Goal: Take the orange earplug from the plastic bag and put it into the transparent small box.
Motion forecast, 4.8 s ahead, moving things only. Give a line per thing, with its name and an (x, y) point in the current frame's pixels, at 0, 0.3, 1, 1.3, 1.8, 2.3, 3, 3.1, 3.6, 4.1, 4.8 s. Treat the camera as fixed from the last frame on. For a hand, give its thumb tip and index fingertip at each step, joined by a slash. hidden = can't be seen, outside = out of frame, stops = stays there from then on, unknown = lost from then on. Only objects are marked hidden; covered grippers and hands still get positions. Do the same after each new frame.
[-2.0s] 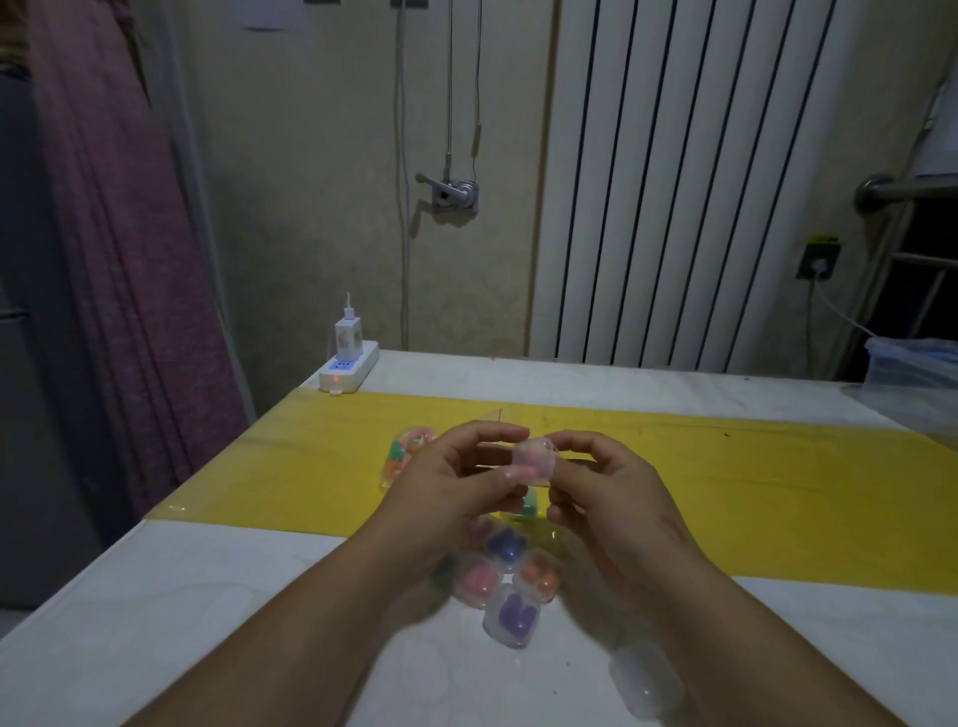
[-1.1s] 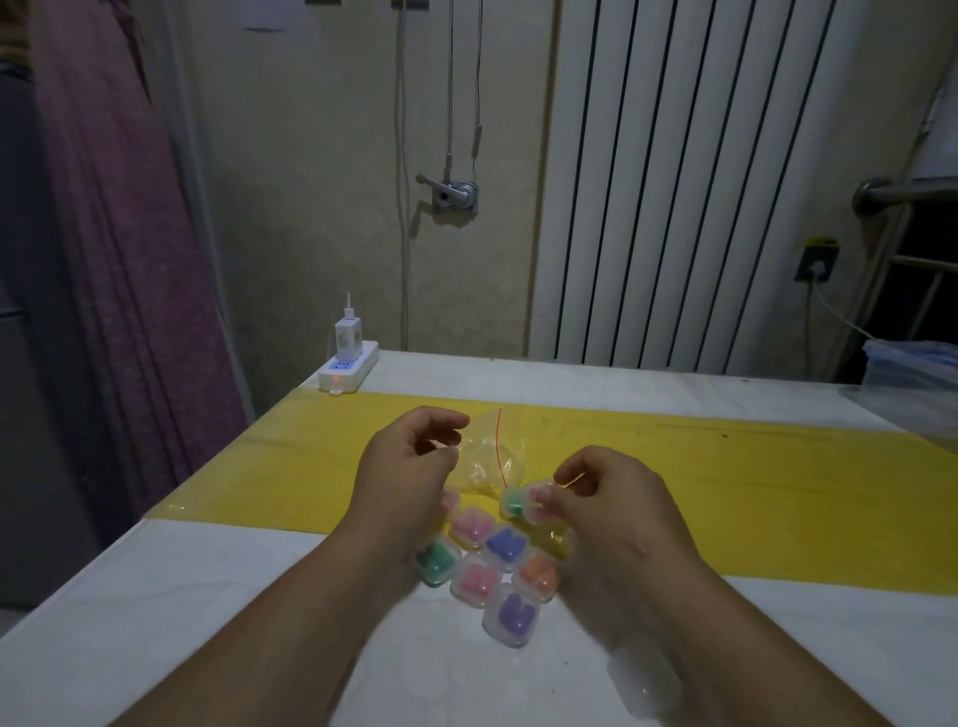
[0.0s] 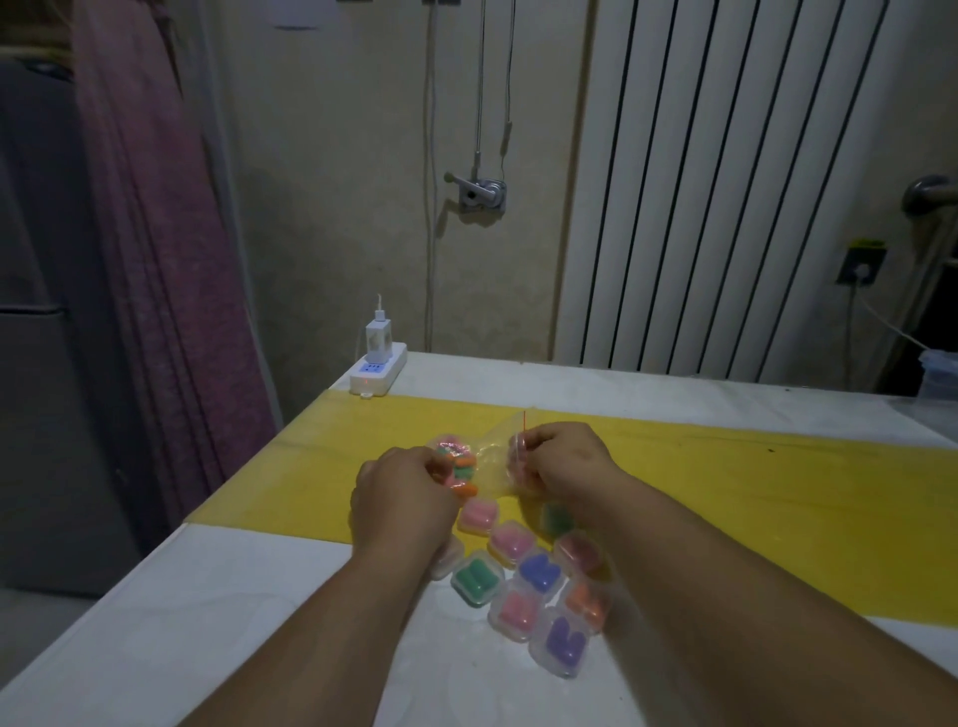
clear zip bag of earplugs: (488, 462) (480, 465) (475, 461) (475, 463) (470, 469) (470, 468) (478, 468) (478, 462) (504, 464) (506, 475) (506, 475)
pair of orange earplugs: (464, 477) (464, 477) (464, 477) (464, 477) hidden hidden (483, 480) (488, 468) (584, 479) (607, 511) (606, 501)
left hand: (444, 482)/(452, 459) (455, 484)/(458, 470) (463, 467)/(452, 463) (460, 463)/(453, 464) (457, 464)/(451, 465) (458, 465)/(451, 465) (456, 469)/(453, 474) (451, 469)/(446, 475) (453, 453)/(438, 450) (590, 503)/(596, 492) (581, 513)/(575, 501)
right hand: (535, 473)/(509, 462) (521, 461)/(497, 478) (506, 455)/(507, 469) (498, 471)/(482, 459) (511, 475)/(486, 486) (505, 480)/(482, 480) (517, 477)/(502, 495) (518, 462)/(509, 484) (601, 474)/(602, 500) (594, 499)/(589, 510) (609, 485)/(613, 478)

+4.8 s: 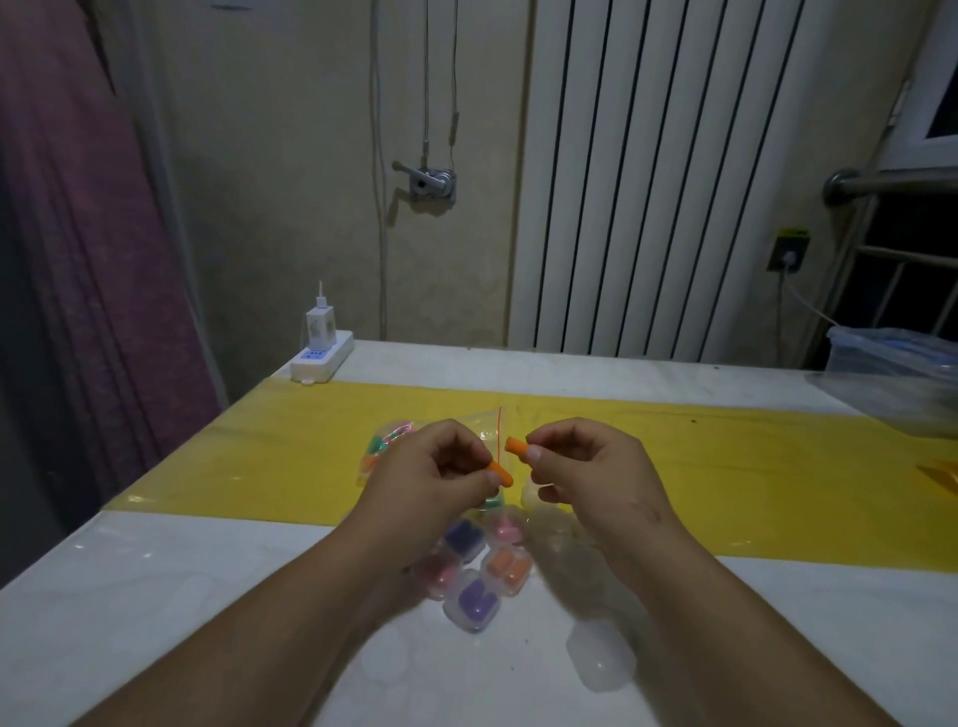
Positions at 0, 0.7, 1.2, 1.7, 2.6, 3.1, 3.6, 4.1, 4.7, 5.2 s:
pair of orange earplugs: (509, 459) (506, 465) (518, 457) (551, 451) (523, 461) (506, 490) (505, 483) (499, 488) (506, 495) (508, 474)
small clear box for orange earplugs: hidden hidden hidden (574, 573) (487, 458) (490, 462) (495, 451) (489, 455) (493, 463) (473, 446)
left hand: (497, 477)/(491, 465) (498, 461)/(494, 466) (499, 467)/(499, 465) (564, 570)/(589, 542) (490, 484)/(496, 435) (489, 497)/(493, 435) (491, 473)/(496, 442) (496, 464)/(494, 436) (499, 461)/(498, 452) (490, 455)/(481, 429)
right hand: (523, 450)/(525, 442) (509, 463)/(510, 462) (519, 466)/(526, 453) (547, 449)/(556, 443) (541, 460)/(524, 451) (501, 460)/(500, 470) (504, 467)/(505, 475) (491, 465)/(488, 477) (501, 469)/(499, 486) (515, 452)/(503, 464)

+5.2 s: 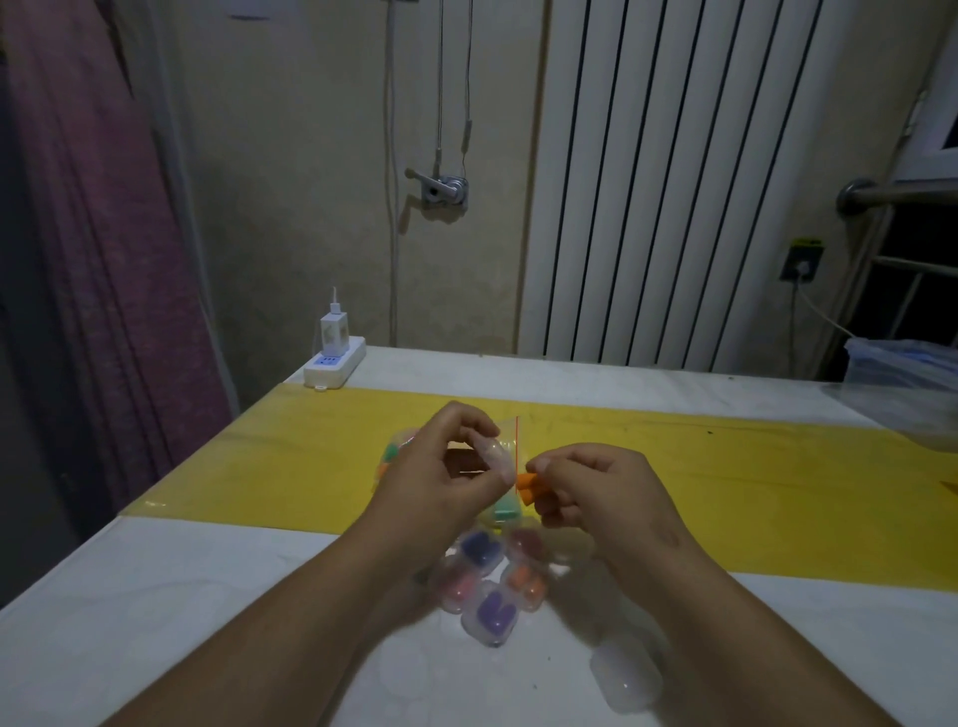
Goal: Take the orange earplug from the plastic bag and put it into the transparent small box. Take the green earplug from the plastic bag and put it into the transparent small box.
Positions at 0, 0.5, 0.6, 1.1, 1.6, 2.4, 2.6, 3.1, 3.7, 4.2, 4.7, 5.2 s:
pair of orange earplugs: (528, 486) (525, 497) (525, 502) (528, 489) (523, 455) (514, 476) (511, 481) (523, 464) (533, 459) (506, 522) (498, 542) (498, 542)
small clear box for orange earplugs: (494, 457) (508, 469) (509, 470) (507, 474) (495, 474) (496, 473) (496, 475) (519, 460) (535, 459) (506, 519) (498, 541) (498, 541)
left hand: (510, 466)/(502, 440) (515, 475)/(511, 459) (518, 477)/(508, 465) (473, 467)/(512, 445) (514, 498)/(512, 453) (516, 497)/(512, 448) (515, 511)/(507, 435) (491, 455)/(520, 425) (475, 444)/(486, 419) (445, 443)/(460, 420) (377, 445)/(398, 412) (396, 460)/(421, 427)
right hand: (535, 463)/(524, 476) (520, 468)/(513, 491) (519, 474)/(517, 495) (535, 475)/(524, 480) (536, 460)/(531, 450) (520, 460)/(532, 443) (517, 466)/(523, 453) (531, 453)/(537, 441) (533, 444)/(541, 453) (488, 515)/(512, 504) (547, 458)/(525, 449) (491, 470)/(467, 450)

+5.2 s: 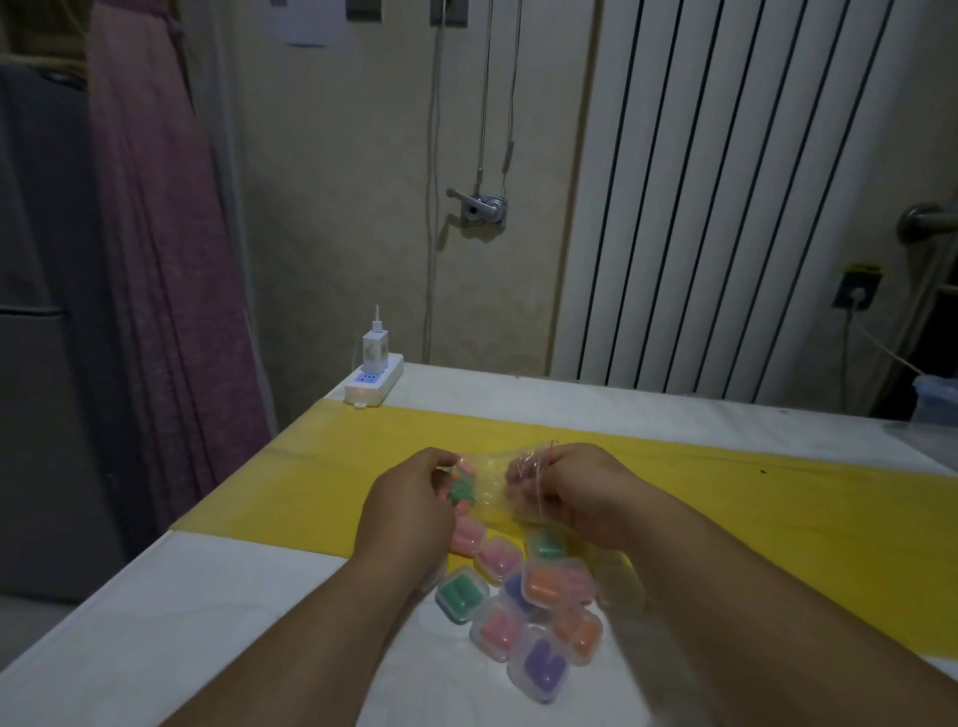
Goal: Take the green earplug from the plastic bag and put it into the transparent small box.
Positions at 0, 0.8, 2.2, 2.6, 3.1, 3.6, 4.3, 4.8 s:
clear zip bag of earplugs: (494, 481) (457, 479) (468, 484) (485, 485) (504, 491) (487, 490) stops
pair of green earplugs: (463, 489) hidden (479, 494) (517, 486) (589, 505) (577, 500) (566, 509) (567, 511)
left hand: (438, 489)/(464, 456) (437, 495)/(456, 448) (435, 503)/(461, 460) (429, 499)/(456, 466) (471, 474)/(479, 453) (569, 515)/(570, 509) (550, 504)/(549, 485) (558, 513)/(549, 500)
right hand: (534, 504)/(510, 482) (471, 499)/(459, 501) (493, 496)/(485, 501) (526, 489)/(519, 500) (590, 518)/(585, 501) (579, 518)/(587, 509) (573, 520)/(583, 514) (574, 520)/(584, 487)

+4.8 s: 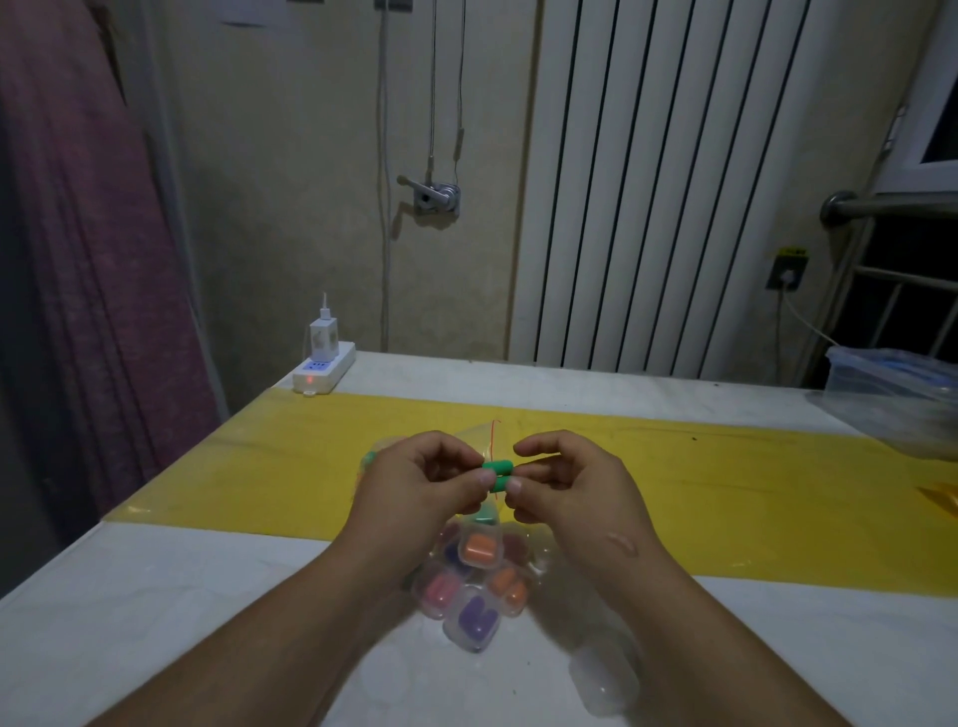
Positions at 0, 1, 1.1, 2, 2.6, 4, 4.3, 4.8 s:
pair of green earplugs: (498, 475) (549, 503) (544, 515) (530, 445) (525, 483) (514, 484) (534, 453) (496, 473)
small clear box for green earplugs: (545, 550) (545, 550) (548, 545) (490, 483) (500, 474) (479, 476) stops
left hand: (491, 478)/(482, 466) (479, 449)/(484, 467) (479, 451)/(481, 469) (483, 466)/(471, 441) (488, 491)/(511, 447) (479, 486)/(485, 445) (486, 493)/(478, 448) (495, 500)/(482, 458)
right hand: (506, 484)/(513, 452) (532, 548)/(519, 487) (529, 556)/(514, 491) (524, 455)/(512, 432) (523, 443)/(509, 477) (510, 466)/(502, 475) (547, 456)/(535, 446) (502, 474)/(504, 475)

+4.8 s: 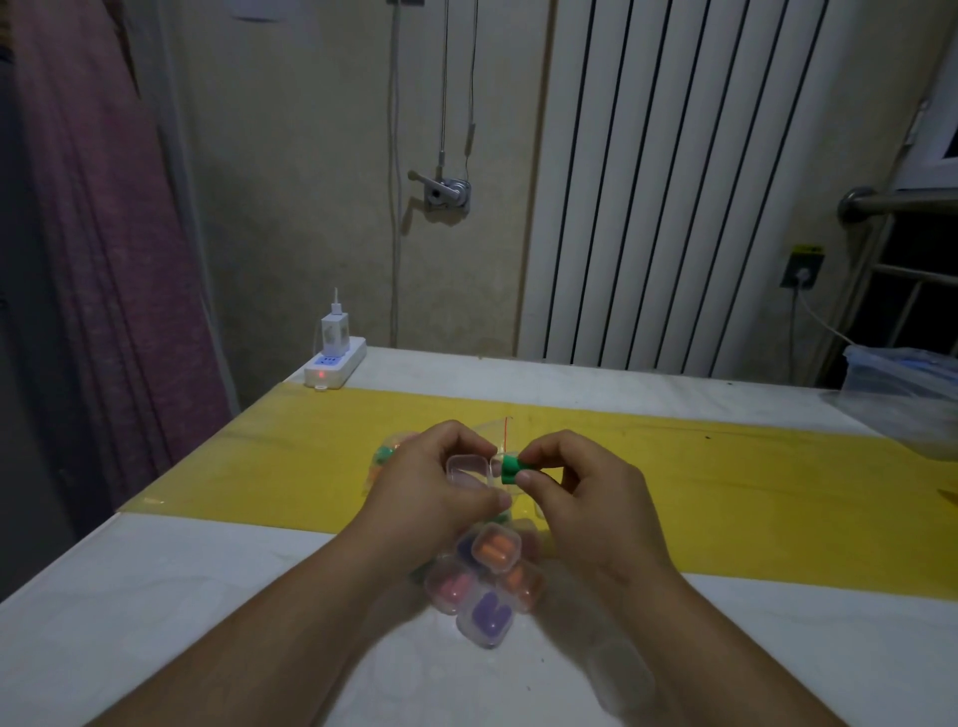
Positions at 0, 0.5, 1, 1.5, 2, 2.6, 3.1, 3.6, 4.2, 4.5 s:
pair of green earplugs: (510, 469) (506, 472) (510, 481) (511, 476) (525, 463) (513, 464) (529, 455) (543, 481) (566, 549) (561, 562)
small clear box for green earplugs: (488, 474) (488, 475) (494, 479) (493, 474) (510, 458) (513, 462) (532, 453) (546, 479) (566, 549) (561, 562)
left hand: (509, 496)/(496, 454) (508, 499)/(494, 458) (510, 505)/(505, 463) (508, 503)/(505, 456) (468, 441)/(506, 426) (497, 463)/(504, 438) (469, 447)/(485, 427) (445, 438)/(458, 417) (444, 436)/(456, 419) (421, 435)/(439, 420)
right hand: (516, 470)/(519, 471) (516, 465)/(506, 454) (515, 473)/(541, 458) (518, 469)/(525, 446) (528, 458)/(533, 451) (553, 436)/(516, 449) (534, 448)/(537, 445) (545, 468)/(547, 462) (558, 529)/(568, 532) (541, 484)/(531, 482)

